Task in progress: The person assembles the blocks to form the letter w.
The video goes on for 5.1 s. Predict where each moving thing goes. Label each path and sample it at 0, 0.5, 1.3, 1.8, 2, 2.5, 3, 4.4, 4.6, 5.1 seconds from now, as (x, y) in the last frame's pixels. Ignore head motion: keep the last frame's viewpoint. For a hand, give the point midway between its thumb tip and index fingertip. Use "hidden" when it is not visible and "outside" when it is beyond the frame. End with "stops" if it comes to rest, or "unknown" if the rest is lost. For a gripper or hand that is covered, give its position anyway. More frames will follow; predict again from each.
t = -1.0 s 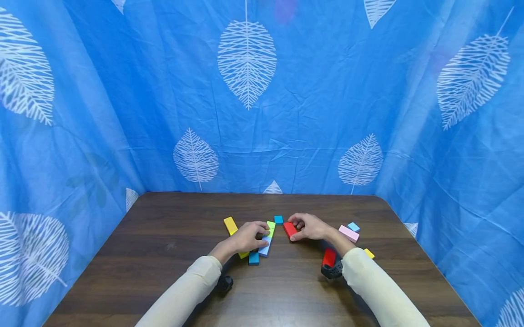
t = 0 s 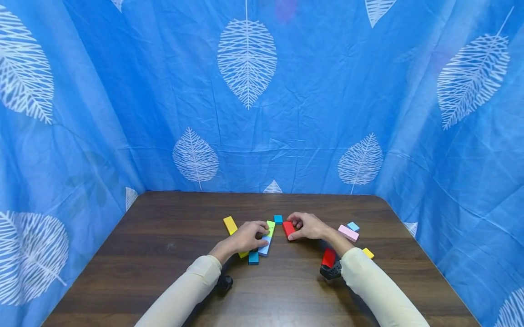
red rectangular block: (328, 259) (328, 259) (328, 259) (328, 259) (329, 258) (317, 253) (304, 251) (296, 248) stops
right hand: (290, 230) (301, 231) (317, 243) (328, 255) (330, 261) (319, 254) (307, 253) (298, 251) stops

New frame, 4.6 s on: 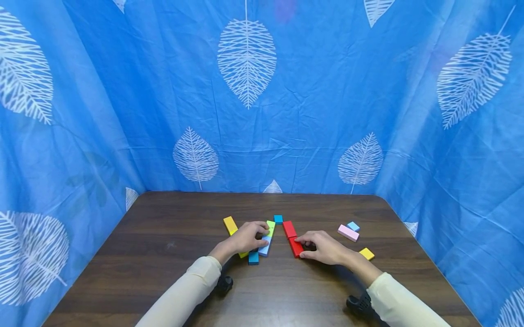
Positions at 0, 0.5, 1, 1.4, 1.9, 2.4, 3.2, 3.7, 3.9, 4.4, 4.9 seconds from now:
left hand: (271, 239) (271, 239) (271, 239) (271, 239) (272, 239) (274, 238) (298, 238) stops
right hand: (299, 250) (298, 249) (298, 249) (297, 248) (303, 246) (316, 236) (346, 218) (357, 223) (357, 226) (359, 224) (351, 225)

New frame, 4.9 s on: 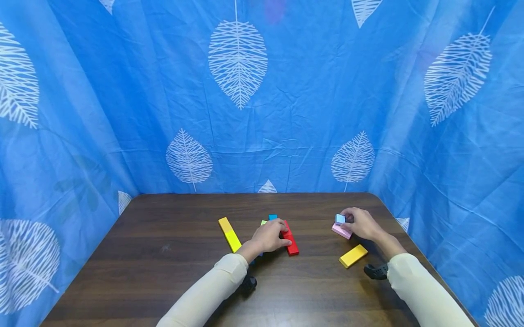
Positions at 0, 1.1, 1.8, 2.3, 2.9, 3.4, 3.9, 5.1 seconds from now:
small light blue square block: (341, 220) (318, 233) (306, 251) (304, 258) stops
right hand: (344, 222) (320, 236) (308, 255) (306, 262) (305, 261) (306, 261) (307, 255) (341, 233)

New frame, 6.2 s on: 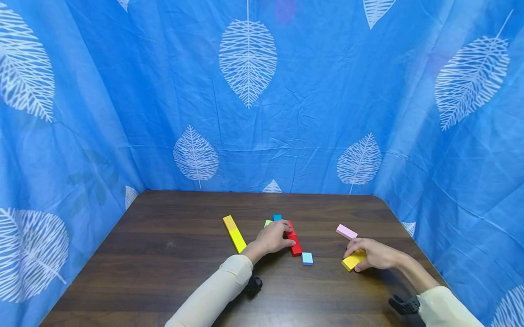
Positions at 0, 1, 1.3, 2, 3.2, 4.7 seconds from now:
yellow rectangular block: (355, 260) (326, 246) (327, 244) (321, 243) stops
right hand: (352, 267) (323, 250) (330, 239) (323, 238) (318, 237) (347, 235)

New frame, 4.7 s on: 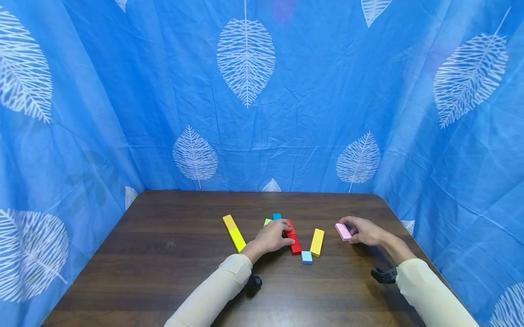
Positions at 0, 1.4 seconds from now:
pink rectangular block: (343, 232) (323, 223)
right hand: (346, 234) (325, 221)

